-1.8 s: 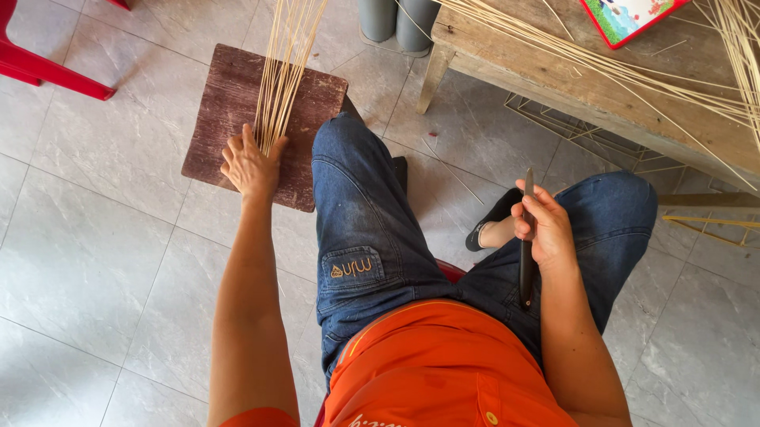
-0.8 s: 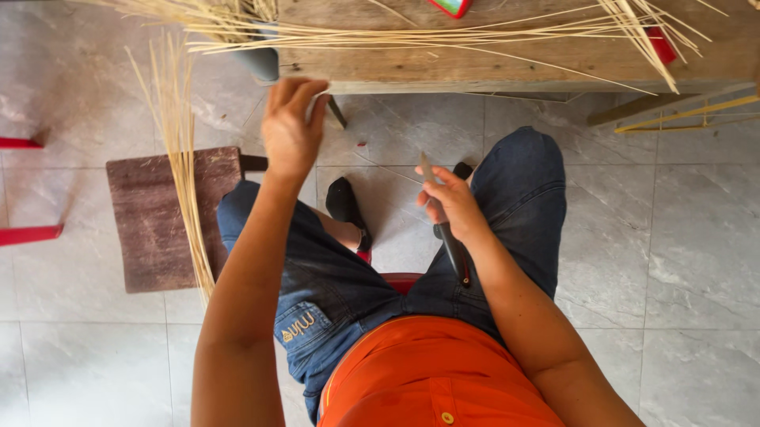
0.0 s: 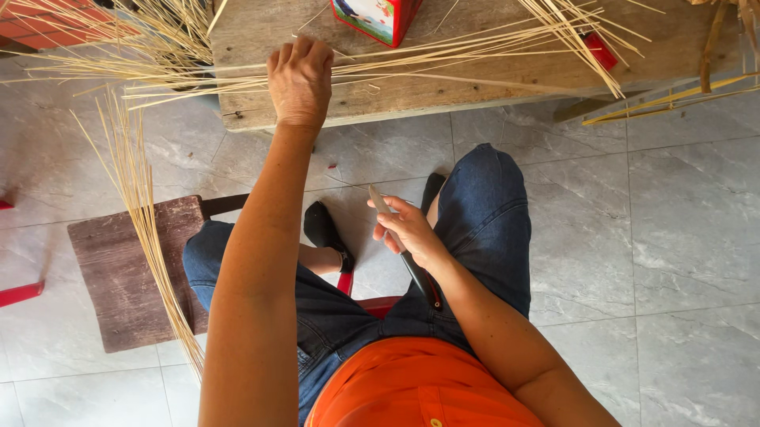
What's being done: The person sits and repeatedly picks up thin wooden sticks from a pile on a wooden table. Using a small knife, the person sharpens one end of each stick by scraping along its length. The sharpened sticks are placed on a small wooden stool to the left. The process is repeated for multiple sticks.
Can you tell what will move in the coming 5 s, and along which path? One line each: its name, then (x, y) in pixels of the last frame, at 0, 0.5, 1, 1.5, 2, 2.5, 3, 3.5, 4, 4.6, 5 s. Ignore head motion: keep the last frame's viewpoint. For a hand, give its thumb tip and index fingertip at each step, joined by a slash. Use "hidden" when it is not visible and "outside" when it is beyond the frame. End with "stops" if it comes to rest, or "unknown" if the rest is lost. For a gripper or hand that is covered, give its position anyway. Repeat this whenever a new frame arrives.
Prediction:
small black-handled knife: (404, 248) (406, 253) (406, 256) (411, 262) (379, 307) (449, 268) (523, 248) (370, 325) (469, 263) (451, 293) (413, 300)
thin wooden stick: (297, 66) (267, 58) (282, 67) (286, 198) (359, 268) (338, 310) (276, 340) (350, 291) (322, 317) (318, 296) (375, 278)
left hand: (328, 57)/(325, 59) (329, 40)/(325, 44) (331, 42)/(326, 47) (353, 164)/(352, 154) (328, 319)/(328, 310) (301, 357)/(302, 346) (259, 367)/(260, 356) (323, 333)/(322, 324) (286, 355)/(288, 347) (293, 336)/(292, 325) (324, 340)/(329, 326)
right hand: (379, 216)/(369, 203) (380, 220)/(370, 209) (380, 222)/(370, 211) (391, 225)/(382, 200) (360, 300)/(342, 269) (436, 234)/(427, 209) (528, 203)/(533, 175) (352, 315)/(336, 289) (460, 227)/(453, 207) (436, 270)/(423, 233) (387, 283)/(373, 256)

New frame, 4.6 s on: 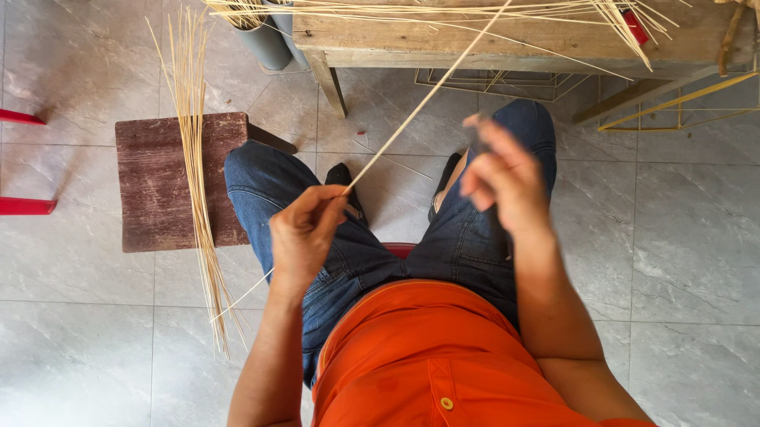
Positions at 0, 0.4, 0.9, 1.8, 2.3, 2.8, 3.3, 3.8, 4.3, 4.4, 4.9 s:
small black-handled knife: (490, 184) (453, 190) (478, 172) (476, 183) (448, 188) (531, 152) (476, 178) (419, 203) (509, 165) (542, 152) (463, 192)
thin wooden stick: (370, 165) (423, 160) (430, 151) (466, 136) (464, 118) (495, 115) (486, 113) (456, 119) (498, 114) (514, 114) (415, 134)
left hand: (342, 200)/(342, 189) (368, 210)/(373, 202) (352, 217)/(356, 211) (371, 203)/(376, 193) (372, 200)/(375, 194) (349, 218)/(353, 214) (376, 198)/(378, 191) (378, 192)/(380, 182) (358, 209)/(359, 202) (356, 213)/(358, 204) (365, 201)/(376, 199)
right hand: (481, 158)/(472, 126) (433, 168)/(422, 145) (466, 143)/(457, 125) (462, 159)/(449, 137) (432, 166)/(418, 148) (528, 111)/(525, 87) (462, 147)/(453, 124) (405, 189)/(393, 165) (505, 126)/(499, 105) (547, 105)/(544, 82) (450, 172)/(433, 152)

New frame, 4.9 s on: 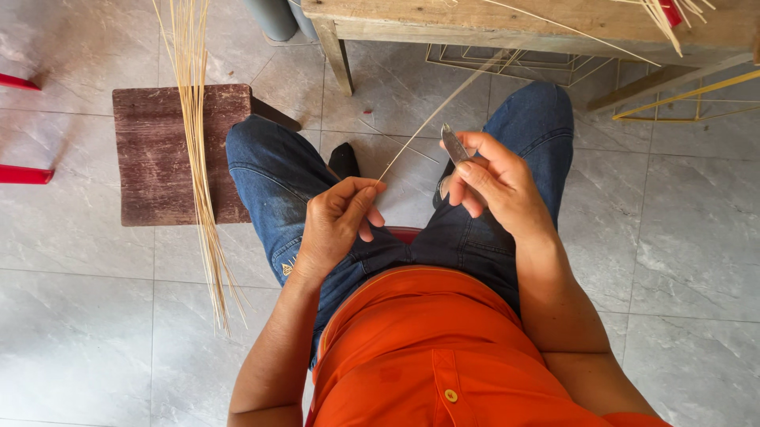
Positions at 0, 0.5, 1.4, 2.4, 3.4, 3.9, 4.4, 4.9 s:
small black-handled knife: (475, 184) (450, 192) (441, 190) (487, 175) (538, 161) (480, 176) (554, 159) (447, 194)
thin wooden stick: (427, 121) (458, 117) (456, 110) (444, 143) (366, 138) (400, 175) (356, 192) (408, 174)
left hand: (373, 189)/(384, 188) (369, 211)/(381, 213) (392, 188)/(399, 176) (373, 194)/(379, 193) (317, 205)/(326, 203) (347, 219)/(355, 218) (311, 225)/(320, 223) (365, 209)/(374, 207)
right hand: (462, 163)/(446, 141) (432, 167)/(417, 155) (425, 166)/(411, 151) (476, 136)/(465, 124) (541, 120)/(546, 84) (468, 142)/(457, 125) (569, 112)/(568, 97) (435, 174)/(422, 144)

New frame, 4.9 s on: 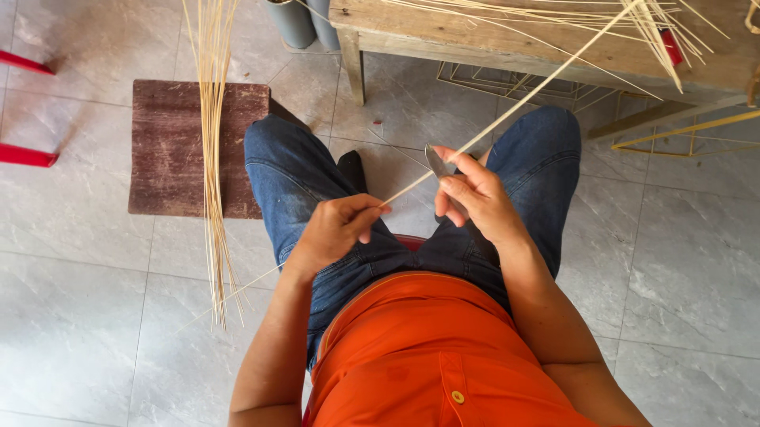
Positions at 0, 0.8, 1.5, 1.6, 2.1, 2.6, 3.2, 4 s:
small black-handled knife: (458, 202) (536, 182) (495, 197) (494, 197) (487, 190) (471, 183) (469, 174) (465, 184)
thin wooden stick: (422, 179) (303, 212) (177, 155) (188, 152) hidden hidden hidden hidden
left hand: (377, 211)/(385, 210) (285, 227)/(297, 224) (179, 164)/(182, 156) (187, 161)/(189, 155) (204, 154)/(189, 142) (351, 14)/(350, 6) outside outside
right hand: (448, 181)/(437, 152) (543, 140)/(541, 127) (490, 154)/(482, 145) (488, 155)/(480, 145) (479, 149)/(472, 139) (460, 143)/(449, 136) (456, 136)/(445, 130) (457, 142)/(445, 138)

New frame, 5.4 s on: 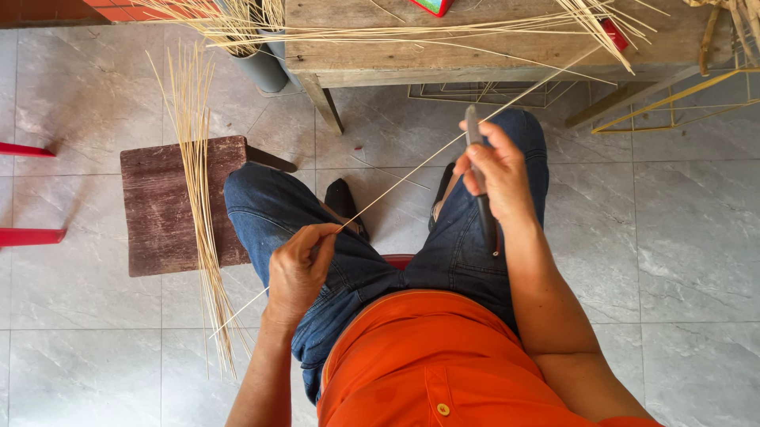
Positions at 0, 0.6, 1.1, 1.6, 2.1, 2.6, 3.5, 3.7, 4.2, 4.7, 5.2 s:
small black-handled knife: (482, 181) (565, 164) (420, 217) (497, 184) (563, 174) (421, 218) (558, 172) (535, 180) (457, 205) (453, 197) (440, 206)
thin wooden stick: (404, 179) (322, 217) (418, 175) (409, 183) (325, 201) (413, 176) (299, 217) (360, 160) (470, 149) (452, 138) (453, 141)
left hand: (332, 235)/(336, 227) (296, 243)/(298, 238) (366, 218)/(370, 208) (332, 235)/(335, 228) (295, 236)/(298, 230) (366, 219)/(368, 208) (284, 232)/(287, 227) (302, 221)/(303, 212) (365, 221)/(367, 213) (366, 223)/(368, 217) (382, 208)/(383, 201)
right hand: (470, 146)/(463, 126) (574, 122)/(581, 95) (405, 206)/(391, 181) (487, 152)/(480, 131) (570, 132)/(574, 107) (407, 204)/(396, 181) (568, 128)/(575, 105) (536, 141)/(534, 112) (440, 188)/(429, 163) (437, 176)/(425, 157) (427, 195)/(411, 164)

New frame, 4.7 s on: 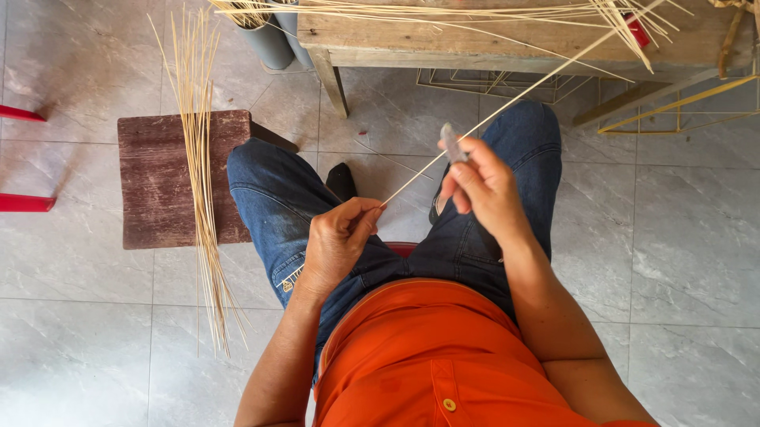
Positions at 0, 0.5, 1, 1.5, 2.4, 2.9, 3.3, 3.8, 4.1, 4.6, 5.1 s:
small black-handled knife: (470, 190) (457, 198) (447, 197) (497, 176) (426, 206) (500, 176) (420, 215) (472, 180) (441, 197) (441, 198) (448, 196)
thin wooden stick: (475, 128) (476, 131) (473, 125) (491, 121) (476, 111) (495, 120) (485, 105) (483, 107) (466, 97) (454, 109) (438, 139)
left hand: (379, 210)/(382, 205) (397, 196)/(399, 189) (385, 197)/(387, 192) (384, 207)/(384, 204) (389, 195)/(389, 191) (374, 211)/(373, 209) (384, 205)/(382, 199) (374, 201)/(370, 191) (401, 194)/(394, 181) (377, 224)/(387, 229) (375, 225)/(367, 194)
right hand: (455, 167)/(444, 146) (444, 186)/(430, 153) (430, 179)/(420, 152) (482, 145)/(475, 124) (410, 194)/(398, 172) (488, 141)/(481, 122) (405, 206)/(390, 183) (454, 157)/(442, 139) (422, 181)/(408, 160) (421, 179)/(408, 163) (428, 169)/(415, 156)

